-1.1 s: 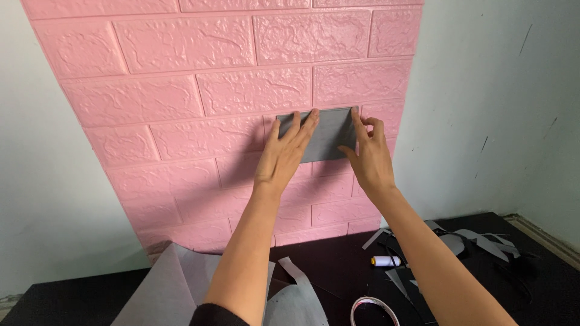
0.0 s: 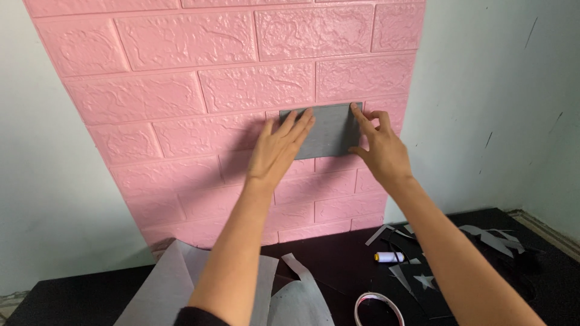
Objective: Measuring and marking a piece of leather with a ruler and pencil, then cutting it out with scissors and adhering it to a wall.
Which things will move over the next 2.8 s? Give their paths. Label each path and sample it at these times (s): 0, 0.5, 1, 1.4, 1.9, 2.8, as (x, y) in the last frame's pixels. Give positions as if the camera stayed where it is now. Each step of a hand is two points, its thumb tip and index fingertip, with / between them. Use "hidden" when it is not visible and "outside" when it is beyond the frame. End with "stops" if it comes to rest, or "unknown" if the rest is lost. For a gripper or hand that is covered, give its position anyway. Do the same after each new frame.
left hand: (289, 139)/(312, 120) (285, 142)/(301, 127) (278, 155)/(297, 130) (282, 158)/(297, 128) (270, 150)/(261, 124) (296, 138)/(273, 133)

